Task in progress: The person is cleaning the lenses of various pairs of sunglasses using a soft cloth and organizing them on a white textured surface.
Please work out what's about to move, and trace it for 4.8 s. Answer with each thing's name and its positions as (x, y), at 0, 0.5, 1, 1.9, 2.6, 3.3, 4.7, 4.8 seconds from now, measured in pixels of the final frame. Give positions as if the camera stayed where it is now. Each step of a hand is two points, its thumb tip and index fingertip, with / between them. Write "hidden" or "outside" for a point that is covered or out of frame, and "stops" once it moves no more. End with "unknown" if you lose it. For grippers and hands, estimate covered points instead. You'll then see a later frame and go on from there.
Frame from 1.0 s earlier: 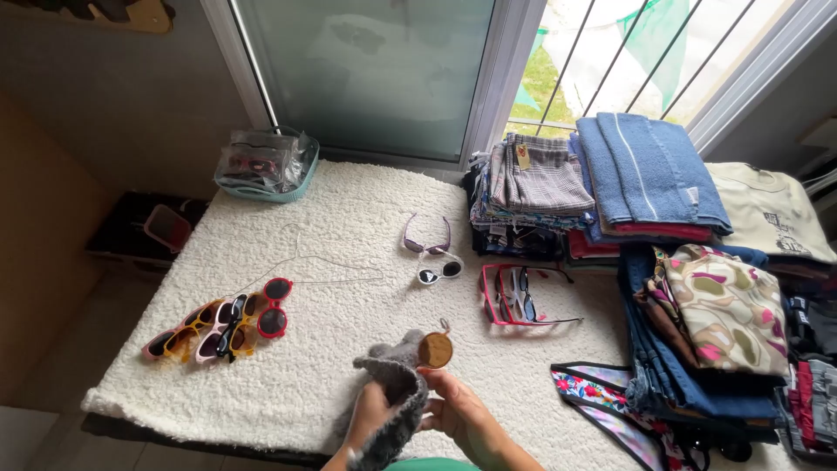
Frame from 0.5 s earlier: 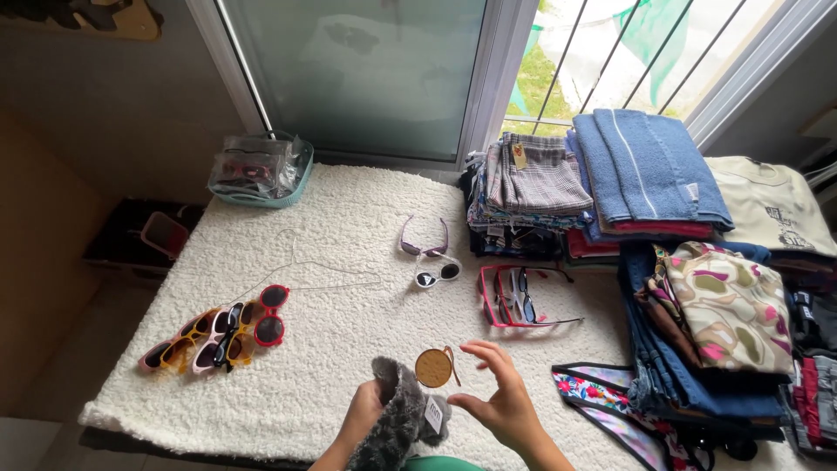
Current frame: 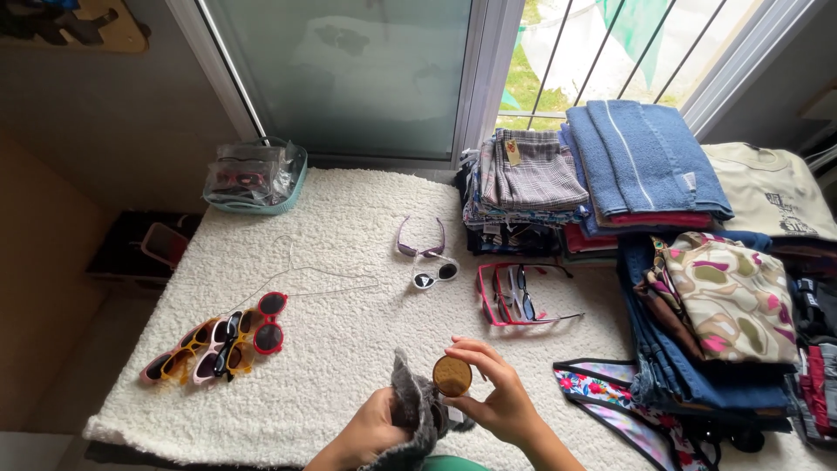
amber round sunglasses: (433, 378) (438, 378) (435, 382) (436, 373) (433, 383) (434, 379) (446, 415) (460, 409)
left hand: (439, 433)/(448, 409) (438, 404)/(443, 403) (419, 397)/(427, 389) (419, 414)/(424, 425) (421, 408)/(413, 425) (424, 403)/(433, 405) (411, 424)/(415, 435) (408, 422)/(418, 429)
right hand: (443, 400)/(447, 352) (448, 396)/(464, 348) (443, 399)/(465, 353) (437, 417)/(420, 391) (432, 426)/(423, 391) (431, 429)/(420, 387) (459, 405)/(454, 404) (469, 400)/(468, 398)

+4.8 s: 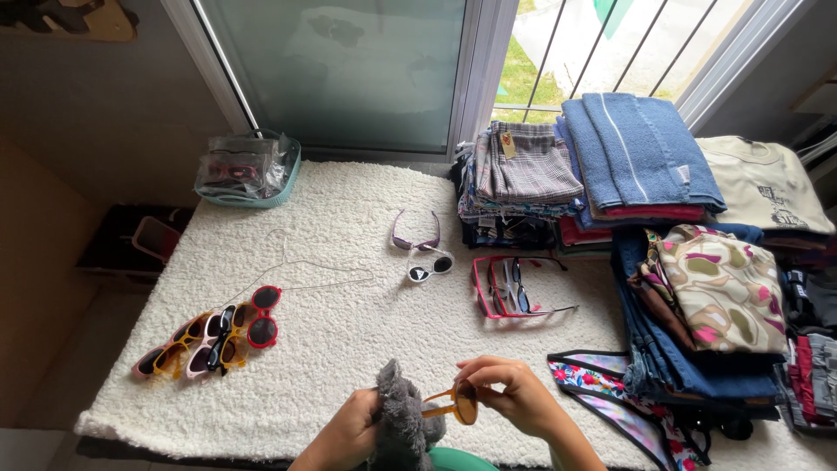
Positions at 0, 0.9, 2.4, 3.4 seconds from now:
gray fluffy cloth: (402, 419) (330, 366) (391, 399) (385, 385)
amber round sunglasses: (458, 402) (521, 345) (542, 345) (540, 272)
left hand: (406, 415)/(416, 422) (356, 386)/(363, 383) (388, 392)/(384, 394) (384, 391)/(380, 390)
right hand: (467, 393)/(465, 391) (520, 347)/(516, 348) (539, 350)/(529, 360) (543, 289)/(546, 292)

